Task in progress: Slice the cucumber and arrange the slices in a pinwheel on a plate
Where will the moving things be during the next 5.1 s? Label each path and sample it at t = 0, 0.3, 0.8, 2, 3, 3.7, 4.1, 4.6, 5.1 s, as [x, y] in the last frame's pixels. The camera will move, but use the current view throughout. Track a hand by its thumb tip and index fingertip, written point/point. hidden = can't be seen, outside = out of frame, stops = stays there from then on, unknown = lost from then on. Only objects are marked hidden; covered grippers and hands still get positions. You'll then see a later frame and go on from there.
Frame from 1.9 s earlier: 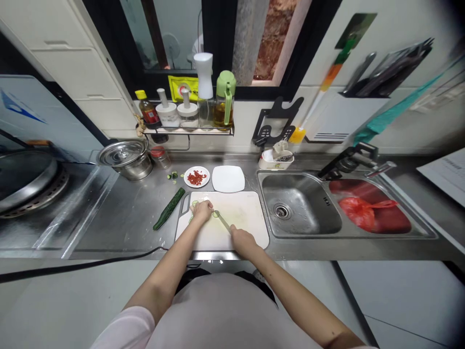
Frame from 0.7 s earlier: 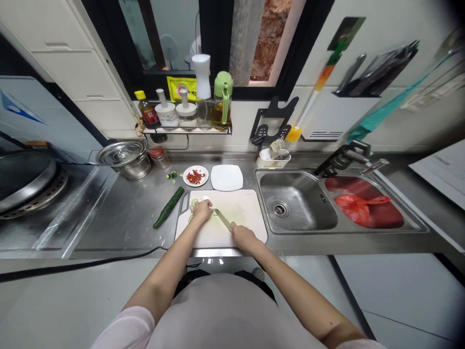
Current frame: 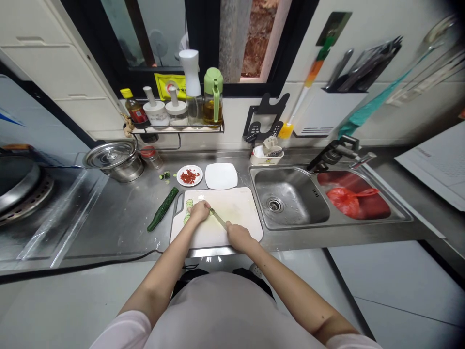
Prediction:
kitchen knife with black handle: [222, 222] [223, 222] [223, 222] [226, 225] [251, 216] [250, 211] stops
white square plate: [221, 175] [221, 175] [221, 175] [221, 175] [221, 175] [221, 175] [222, 175] [223, 179] [217, 207]
thin cucumber slice: [211, 211] [210, 211] [210, 210] [194, 222] [191, 214] hidden hidden hidden hidden
left hand: [207, 209]/[209, 208] [207, 210]/[209, 208] [208, 210]/[209, 207] [190, 222]/[190, 217] [194, 214]/[195, 211] [209, 190]/[205, 184] [210, 186]/[210, 185] [207, 192]/[208, 190] [198, 224]/[199, 220]
right hand: [232, 232]/[228, 228] [234, 232]/[228, 227] [232, 229]/[229, 227] [232, 231]/[232, 231] [252, 212]/[253, 213] [250, 197]/[253, 195] [239, 178]/[240, 178] [242, 183]/[240, 183] [240, 211]/[238, 211]

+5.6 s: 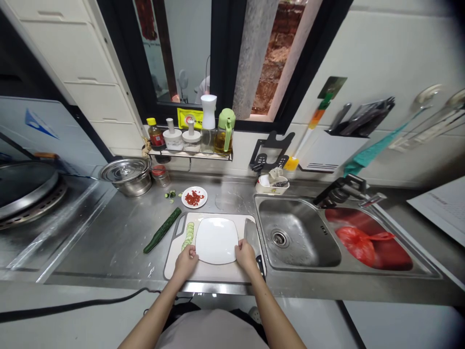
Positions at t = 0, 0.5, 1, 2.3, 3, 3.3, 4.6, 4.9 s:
thin cucumber slice: hidden hidden [185, 246] [193, 242] [212, 235] [214, 234] [216, 229] [215, 228]
left hand: [194, 255]/[195, 250] [194, 255]/[195, 249] [194, 253]/[194, 247] [192, 242]/[188, 244] [209, 234]/[206, 238] [212, 231]/[213, 235] [216, 226]/[215, 228] [215, 227]/[214, 228]
right hand: [239, 246]/[238, 246] [238, 246]/[237, 245] [238, 245]/[236, 246] [230, 243]/[228, 244] [217, 233]/[215, 235] [217, 235]/[212, 234] [219, 227]/[217, 229] [219, 226]/[218, 227]

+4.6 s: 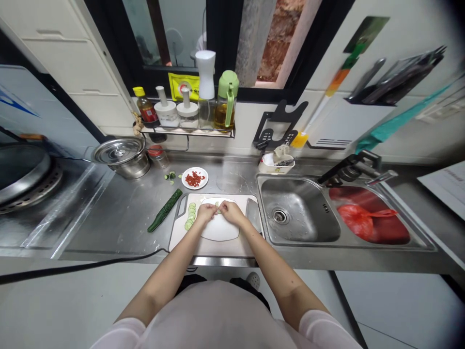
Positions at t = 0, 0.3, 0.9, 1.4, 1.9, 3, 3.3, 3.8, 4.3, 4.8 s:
left hand: [219, 206]/[218, 208] [217, 207]/[216, 209] [217, 206]/[217, 203] [217, 205]/[217, 202] [216, 204]/[217, 201] [215, 204]/[217, 201] [214, 204]/[217, 201] [213, 203]/[217, 200] [191, 213]/[190, 210] [187, 228]/[182, 227]
right hand: [221, 207]/[220, 209] [221, 206]/[220, 208] [222, 206]/[221, 206] [222, 205]/[221, 205] [222, 208]/[220, 206] [221, 209]/[218, 207] [223, 210]/[219, 204] [223, 210]/[220, 209] [232, 217]/[229, 213] [232, 223]/[228, 220]

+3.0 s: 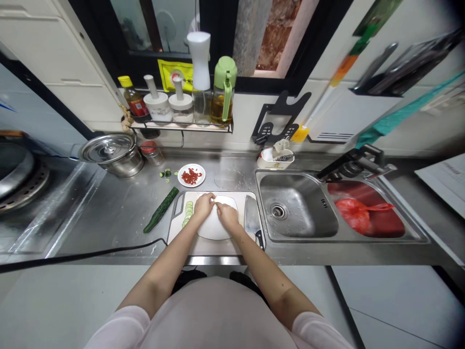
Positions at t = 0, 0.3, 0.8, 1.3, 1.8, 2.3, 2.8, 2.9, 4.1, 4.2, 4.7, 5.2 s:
thin cucumber slice: [185, 223] [185, 223] [185, 223] [185, 223] [185, 223] [187, 225] [202, 222] [205, 224] [210, 224] [210, 224] [211, 219] [216, 211]
left hand: [212, 202]/[215, 198] [212, 202]/[215, 199] [211, 201]/[214, 198] [188, 212]/[187, 209] [184, 227]/[179, 227] [184, 227]/[183, 225] [200, 223]/[198, 218] [205, 224]/[202, 219] [210, 221]/[205, 210] [210, 221]/[205, 209] [211, 219]/[207, 207] [216, 212]/[211, 206]
right hand: [219, 207]/[216, 205] [221, 208]/[217, 202] [221, 209]/[218, 207] [230, 215]/[227, 212] [230, 223]/[226, 219] [229, 225]/[225, 221] [215, 221]/[211, 216] [210, 221]/[207, 219] [213, 228]/[211, 227] [213, 228]/[211, 228] [213, 224]/[214, 226] [220, 213]/[221, 213]

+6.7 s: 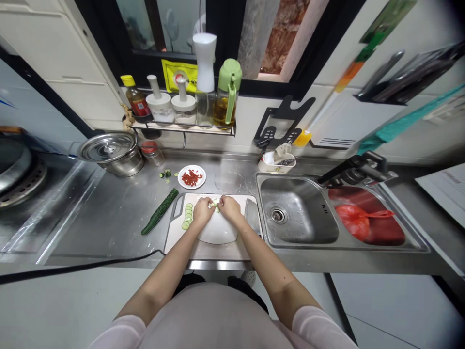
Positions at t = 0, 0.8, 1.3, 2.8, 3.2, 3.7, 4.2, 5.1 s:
right hand: [219, 203]/[220, 202] [219, 203]/[220, 202] [224, 203]/[225, 203] [223, 209]/[224, 210] [228, 212]/[229, 214] [223, 212]/[220, 205] stops

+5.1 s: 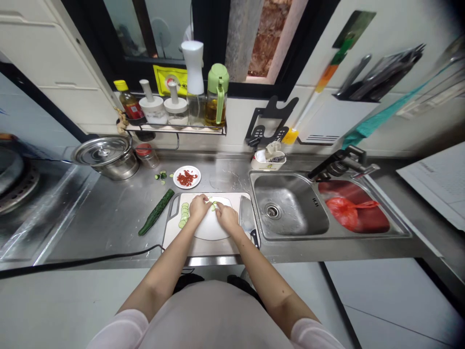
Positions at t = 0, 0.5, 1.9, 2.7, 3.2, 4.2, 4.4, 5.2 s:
thin cucumber slice: [182, 224] [182, 224] [182, 224] [183, 223] [203, 215] [212, 211] stops
left hand: [210, 202]/[207, 201] [204, 199]/[205, 198] [178, 228]/[174, 225] [181, 226]/[179, 224] [201, 213]/[199, 211] [209, 210]/[210, 210] stops
right hand: [218, 208]/[216, 203] [214, 211]/[211, 206] [237, 221]/[234, 216] [235, 225]/[232, 220] [218, 215]/[216, 213] [215, 209]/[215, 213] [214, 208]/[214, 212] [215, 212]/[214, 215]

